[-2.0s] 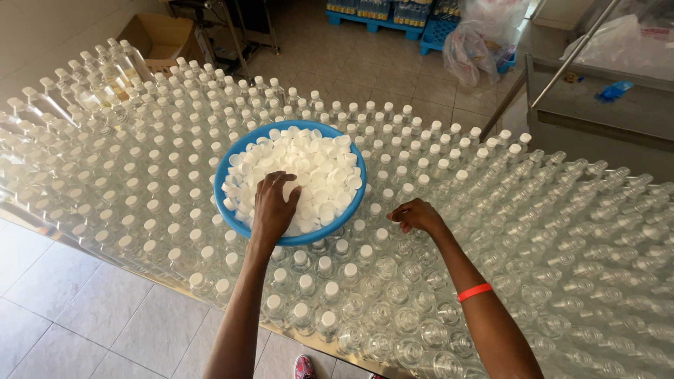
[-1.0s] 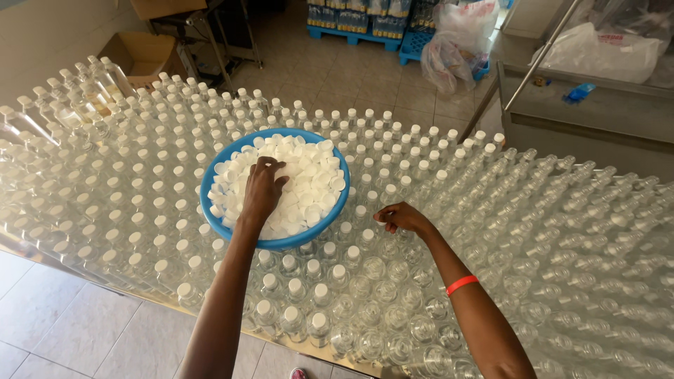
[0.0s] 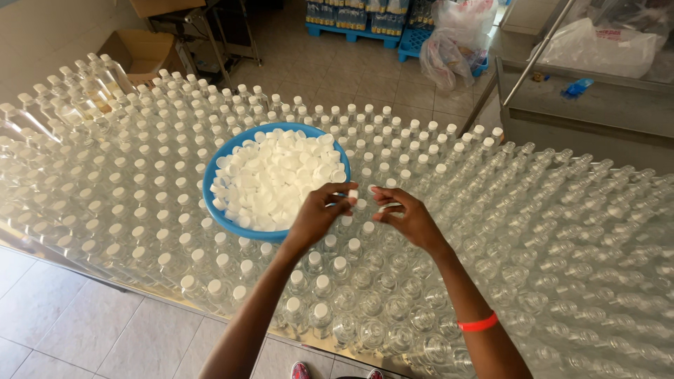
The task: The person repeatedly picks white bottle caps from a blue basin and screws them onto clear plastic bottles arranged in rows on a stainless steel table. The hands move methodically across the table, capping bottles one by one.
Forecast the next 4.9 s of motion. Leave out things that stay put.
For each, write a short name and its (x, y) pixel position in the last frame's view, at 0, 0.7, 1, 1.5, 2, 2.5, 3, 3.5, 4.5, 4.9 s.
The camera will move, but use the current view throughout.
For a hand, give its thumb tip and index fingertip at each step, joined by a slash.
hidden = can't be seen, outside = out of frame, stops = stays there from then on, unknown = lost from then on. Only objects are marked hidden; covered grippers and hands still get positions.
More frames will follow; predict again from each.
white bottle cap: (353, 194) (416, 198) (398, 197) stops
white bottle cap: hidden hidden hidden hidden hidden (371, 196) (425, 185) (413, 190) stops
left hand: (351, 205)/(357, 186) (292, 174)/(288, 159) (277, 184)/(270, 172) (278, 185)/(275, 172) (289, 168)/(283, 157) (366, 199)/(363, 174) (295, 175)/(291, 159) (283, 179)/(276, 166) (278, 154)/(272, 141) (331, 166)/(315, 138)
right hand: (372, 219)/(374, 190) (414, 206)/(411, 193) (394, 204)/(393, 190) (394, 201)/(394, 199) (391, 201)/(393, 197) (365, 210)/(370, 182) (417, 194)/(424, 181) (409, 185)/(409, 185) (410, 193)/(407, 189) (403, 194)/(405, 174)

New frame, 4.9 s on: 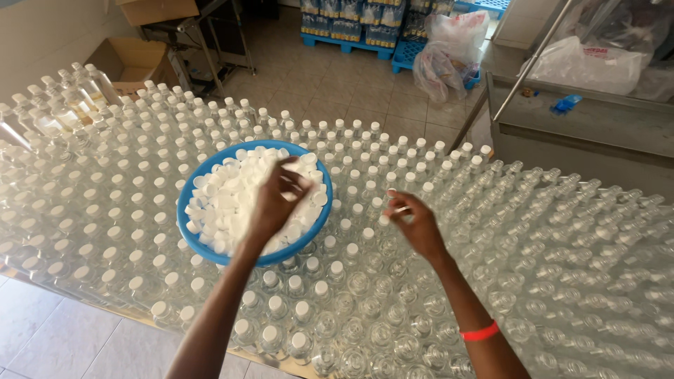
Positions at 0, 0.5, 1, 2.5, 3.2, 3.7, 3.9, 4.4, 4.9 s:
white bottle cap: hidden (371, 240) (444, 189) (439, 174) (433, 181) (429, 187) stops
white bottle cap: hidden hidden hidden hidden hidden (326, 208) (367, 199) (415, 192) (413, 197)
left hand: (312, 189)/(296, 159) (375, 239)/(377, 234) (271, 211)/(270, 201) (263, 202)/(262, 190) (282, 172)/(271, 168) (331, 212)/(323, 202) (315, 210)/(300, 191) (248, 214)/(245, 206) (244, 215)/(242, 207)
right hand: (388, 216)/(390, 195) (368, 251)/(371, 233) (443, 193)/(444, 183) (439, 181)/(434, 173) (407, 179)/(406, 167) (323, 225)/(322, 202) (363, 207)/(366, 190) (410, 197)/(414, 188) (415, 194)/(416, 193)

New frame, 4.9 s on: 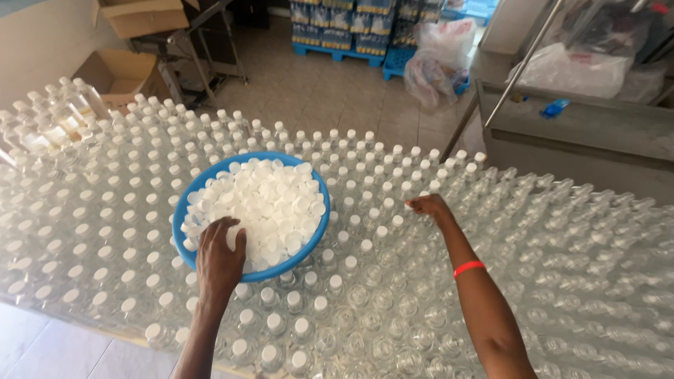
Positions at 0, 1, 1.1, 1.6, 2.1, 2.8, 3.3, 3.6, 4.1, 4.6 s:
white bottle cap: hidden (234, 191) (243, 196) (341, 222) (403, 234) (391, 248) stops
white bottle cap: hidden hidden hidden hidden hidden hidden hidden hidden (359, 238) (376, 268)
left hand: (240, 231)/(238, 223) (226, 194)/(236, 191) (235, 199)/(243, 196) (335, 222)/(333, 209) (246, 220)/(242, 211) (246, 223)/(245, 215) (265, 216)/(264, 205) (290, 212)/(291, 201) (353, 234)/(362, 248) (261, 222)/(265, 212)
right hand: (410, 202)/(411, 200) (399, 205)/(398, 197) (395, 206)/(393, 193) (337, 236)/(340, 211) (403, 242)/(402, 230) (390, 251)/(390, 247) (388, 251)/(386, 247) (388, 251)/(387, 245) (353, 251)/(358, 227) (373, 274)/(375, 262)

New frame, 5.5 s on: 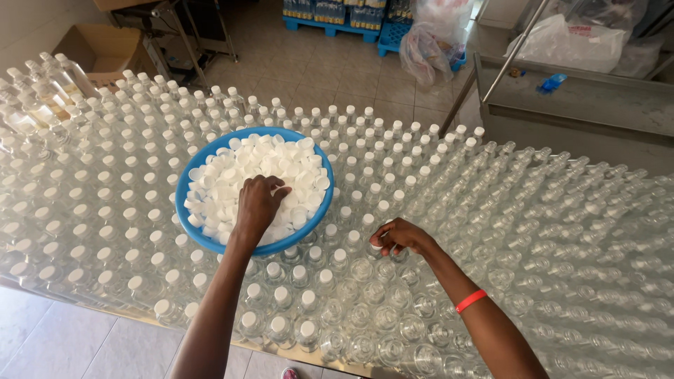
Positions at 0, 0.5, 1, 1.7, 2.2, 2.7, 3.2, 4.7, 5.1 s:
white bottle cap: hidden hidden hidden hidden hidden hidden hidden (333, 201) (353, 238)
left hand: (287, 191)/(283, 187) (286, 193)/(282, 189) (318, 203)/(303, 175) (360, 258)/(354, 199) (261, 193)/(253, 175) (238, 205)/(245, 189) (284, 183)/(293, 160) (330, 201)/(336, 192) (350, 230)/(346, 222)
right hand: (375, 244)/(373, 240) (376, 241)/(374, 239) (374, 231)/(372, 209) (363, 266)/(357, 247) (365, 273)/(362, 260) (360, 266)/(359, 258) (363, 264)/(358, 260) (364, 246)/(363, 232) (351, 248)/(347, 231)

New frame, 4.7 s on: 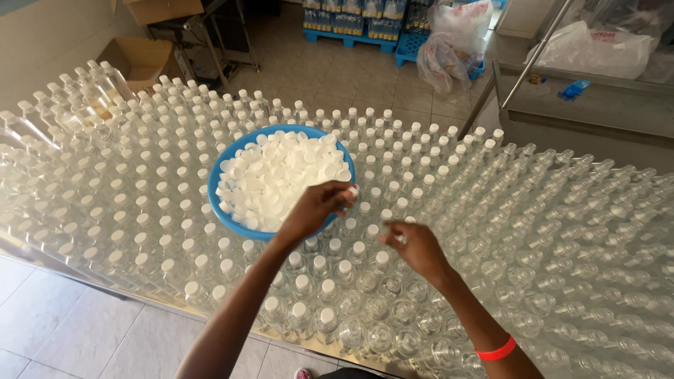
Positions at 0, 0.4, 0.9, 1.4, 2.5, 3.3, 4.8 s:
white bottle cap: (352, 193) (370, 228) (367, 277) stops
white bottle cap: hidden hidden hidden hidden (292, 196) (350, 301) (351, 298)
left hand: (349, 192)/(355, 185) (368, 220)/(363, 214) (270, 189)/(271, 181) (260, 191)/(270, 182) (297, 204)/(286, 175) (273, 196)/(275, 186) (340, 242)/(331, 220)
right hand: (380, 239)/(379, 226) (368, 238)/(364, 221) (361, 294)/(363, 277) (364, 283)/(364, 278) (364, 257)/(363, 238) (352, 310)/(343, 298) (349, 264)/(349, 235)

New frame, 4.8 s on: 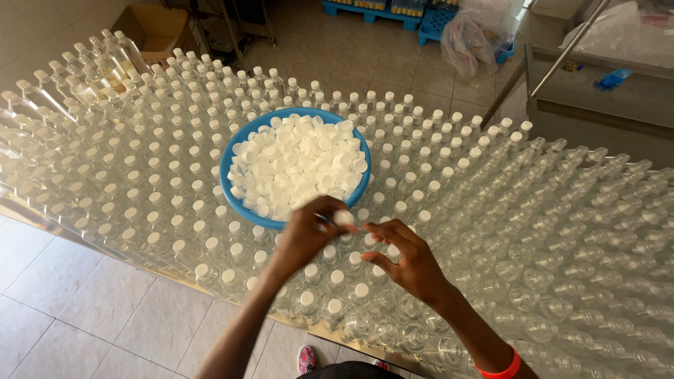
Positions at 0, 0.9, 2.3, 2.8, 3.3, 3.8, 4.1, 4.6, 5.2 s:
white bottle cap: (343, 218) (357, 321) stops
white bottle cap: hidden hidden (380, 227) (391, 308) (389, 325) stops
left hand: (355, 235)/(346, 211) (285, 190)/(288, 183) (378, 232)/(376, 223) (377, 247)/(377, 237) (292, 183)/(295, 179) (293, 182)/(295, 178) (297, 184)/(300, 176) (311, 184)/(307, 172) (398, 261)/(403, 219)
right hand: (363, 258)/(364, 228) (355, 327)/(352, 321) (385, 268)/(396, 233) (390, 320)/(386, 302) (384, 330)/(388, 325) (387, 335)/(382, 325) (386, 339)/(383, 331) (385, 335)/(382, 326) (403, 271)/(395, 250)

